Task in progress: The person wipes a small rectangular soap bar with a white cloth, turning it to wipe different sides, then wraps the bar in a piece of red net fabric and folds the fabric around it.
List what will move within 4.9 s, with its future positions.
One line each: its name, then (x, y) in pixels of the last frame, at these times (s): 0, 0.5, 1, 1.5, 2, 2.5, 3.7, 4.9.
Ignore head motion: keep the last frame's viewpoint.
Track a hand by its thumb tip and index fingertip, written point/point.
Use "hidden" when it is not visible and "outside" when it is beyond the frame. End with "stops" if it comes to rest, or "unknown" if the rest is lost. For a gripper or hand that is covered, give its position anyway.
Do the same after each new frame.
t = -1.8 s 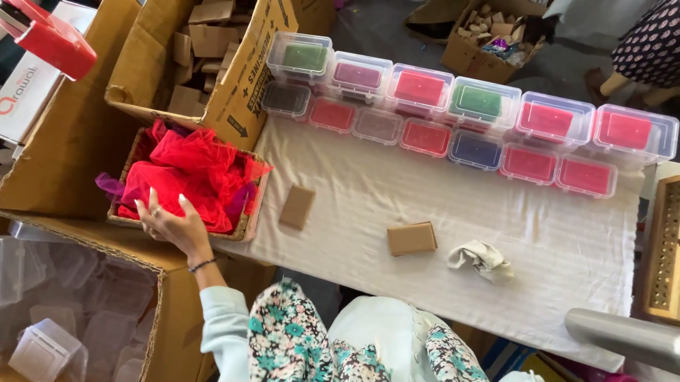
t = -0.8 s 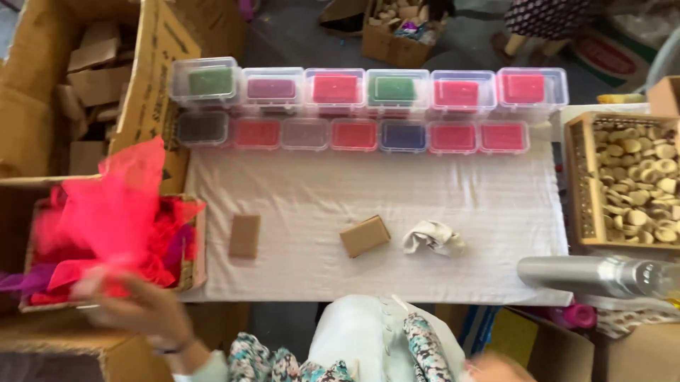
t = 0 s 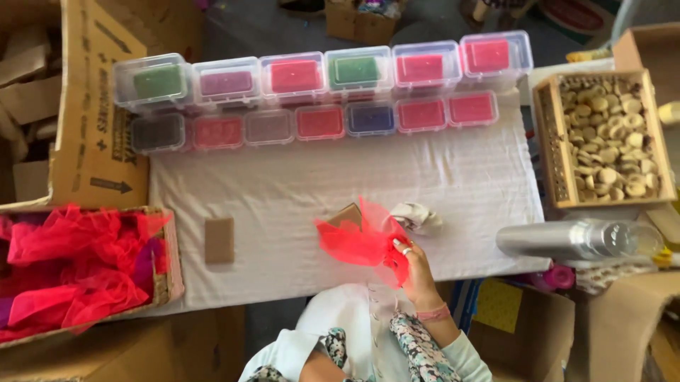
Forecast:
red net fabric piece: (363, 242) (364, 243) (362, 237) (369, 251) (362, 213) (363, 211) (341, 194) (331, 192)
brown rectangular soap bar: (344, 219) (344, 219) (344, 219) (344, 219) (344, 219) (344, 219) (344, 219) (342, 234)
left hand: outside outside (388, 293)/(378, 247) (353, 256)/(351, 250) (339, 249)/(316, 221) (342, 252)/(331, 250) (356, 258)/(330, 232) (308, 244)/(305, 236)
right hand: (399, 242)/(392, 233) (395, 243)/(389, 234) (399, 241)/(392, 233) (398, 235)/(389, 235) (402, 178)/(397, 174) (382, 224)/(398, 211) (390, 217)/(389, 212) (358, 233)/(337, 215)

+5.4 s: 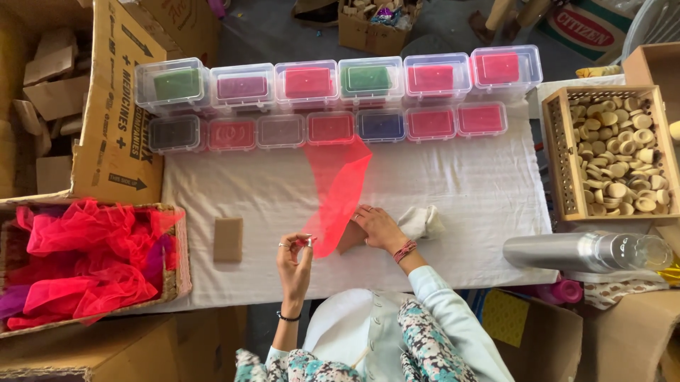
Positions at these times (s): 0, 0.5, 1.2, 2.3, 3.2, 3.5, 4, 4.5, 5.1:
red net fabric piece: (337, 191) (332, 191) (408, 198) (366, 225) (374, 226) (337, 286) (378, 128) (360, 168) (350, 203)
brown rectangular soap bar: (352, 235) (351, 231) (449, 220) (439, 235) stops
left hand: (309, 244)/(306, 236) (298, 239)/(296, 231) (383, 246)/(383, 237) (374, 287)/(371, 272) (329, 223)/(329, 218) (323, 285)/(321, 282) (344, 158)/(345, 155) (326, 229)/(325, 224) (315, 263)/(316, 256)
right hand: (367, 237)/(350, 214) (367, 239)/(351, 216) (450, 232)/(440, 224) (367, 292)/(362, 255) (443, 229)/(441, 220) (408, 287)/(404, 282) (435, 162)/(434, 154) (402, 238)/(399, 233) (392, 272)/(391, 268)

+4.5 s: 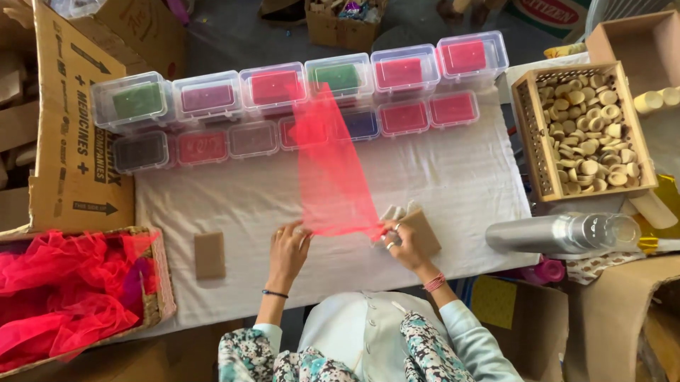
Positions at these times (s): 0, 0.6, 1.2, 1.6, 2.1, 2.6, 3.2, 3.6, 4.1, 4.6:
red net fabric piece: (331, 175) (326, 211) (322, 202) stops
brown rectangular soap bar: (421, 232) (421, 232) (415, 230) (415, 232) (420, 224) (324, 255) (334, 243) (336, 238) (333, 227) (338, 226)
left hand: (309, 236)/(307, 232) (301, 271)/(302, 264) (335, 250)/(334, 245) (325, 263)/(322, 251) (327, 264)/(319, 246) (327, 277)/(319, 261) (326, 275)/(317, 255) (326, 274)/(319, 258) (324, 275)/(318, 258) (315, 264)/(314, 256)
right hand: (385, 238)/(382, 234) (379, 272)/(379, 269) (409, 252)/(430, 223) (409, 253)/(430, 225) (411, 241)/(431, 219) (334, 275)/(334, 238) (343, 261)/(344, 224) (349, 253)/(341, 221) (345, 242)/(336, 209) (364, 272)/(362, 254)

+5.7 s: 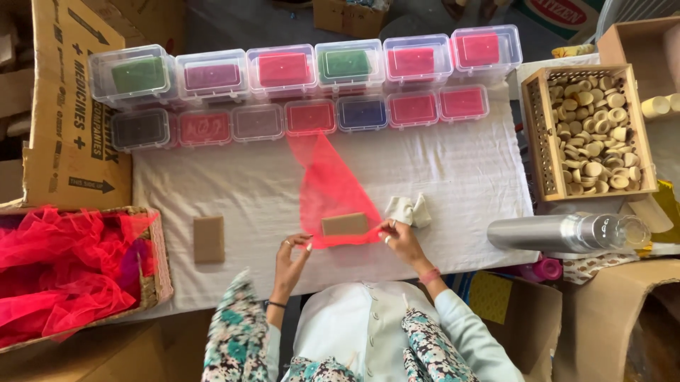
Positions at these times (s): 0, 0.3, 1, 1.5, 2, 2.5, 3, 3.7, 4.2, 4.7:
red net fabric piece: (335, 196) (334, 194) (336, 193) (335, 193) (345, 193) (345, 190) (346, 192) (339, 198) (342, 201) (348, 212)
left hand: (310, 246)/(307, 245) (306, 226)/(301, 227) (351, 244)/(347, 216) (348, 245)/(349, 214) (346, 244)/(349, 213) (348, 243)/(343, 212) (346, 246)/(342, 212) (348, 248)/(344, 214) (345, 247)/(349, 215) (346, 246)/(341, 219)
right hand: (379, 236)/(377, 232) (376, 212)/(375, 210) (378, 209)/(378, 208) (371, 200)/(384, 184) (385, 177)/(386, 175) (353, 242)/(351, 210) (359, 244)/(356, 211) (362, 186)/(365, 182) (355, 190)/(369, 179) (357, 220)/(357, 216)

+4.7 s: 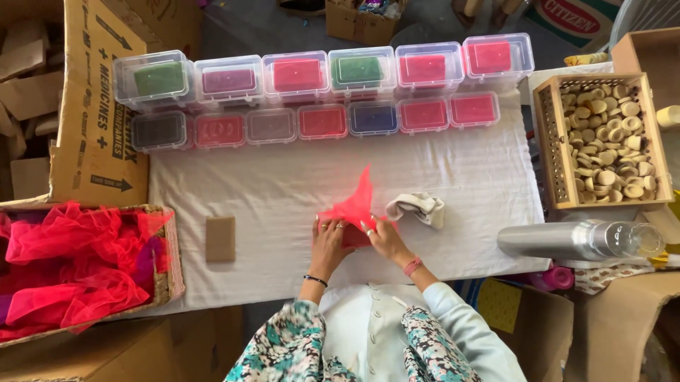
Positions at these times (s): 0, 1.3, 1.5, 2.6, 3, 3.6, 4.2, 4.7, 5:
red net fabric piece: (356, 215) (355, 232) (355, 235) (349, 224) (355, 232) (354, 232) (354, 231) (354, 238) (353, 237)
left hand: (353, 250)/(348, 222) (343, 251)/(338, 243) (344, 249)/(334, 244) (306, 226)/(304, 214) (338, 250)/(319, 221) (340, 246)/(339, 238) (343, 238)/(347, 228) (329, 258)/(331, 258) (330, 254)/(334, 249)
right hand: (364, 224)/(364, 219) (375, 245)/(361, 227) (375, 247)/(370, 234) (385, 220)/(383, 217) (385, 256)/(382, 251) (386, 256)/(379, 250) (391, 248)/(383, 244) (381, 252)/(376, 249) (363, 270)/(367, 232)

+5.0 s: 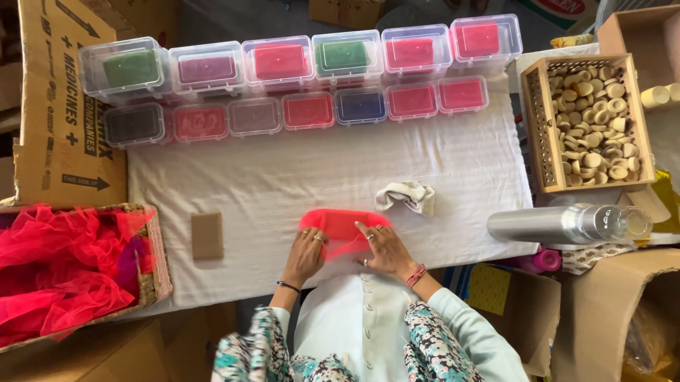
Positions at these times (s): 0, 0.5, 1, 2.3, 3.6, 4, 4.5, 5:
red net fabric piece: (344, 229) (344, 227) (347, 225) (348, 213) (347, 213) (341, 211) (344, 218) (344, 218)
brown rectangular soap bar: (344, 225) (344, 224) (347, 225) (348, 215) (347, 214) (342, 211) (346, 218) (345, 220)
left hand: (322, 247)/(325, 242) (326, 257)/(324, 241) (332, 240)/(330, 202) (328, 217)/(337, 203) (350, 231)/(351, 206) (346, 239)/(348, 215) (333, 254)/(337, 231) (329, 235)/(319, 222)
right hand: (355, 261)/(358, 224) (372, 245)/(364, 215) (364, 242)/(368, 208) (373, 210)/(365, 203) (385, 220)/(376, 212) (362, 211)/(360, 197) (357, 230)/(358, 206) (354, 228)/(353, 220)

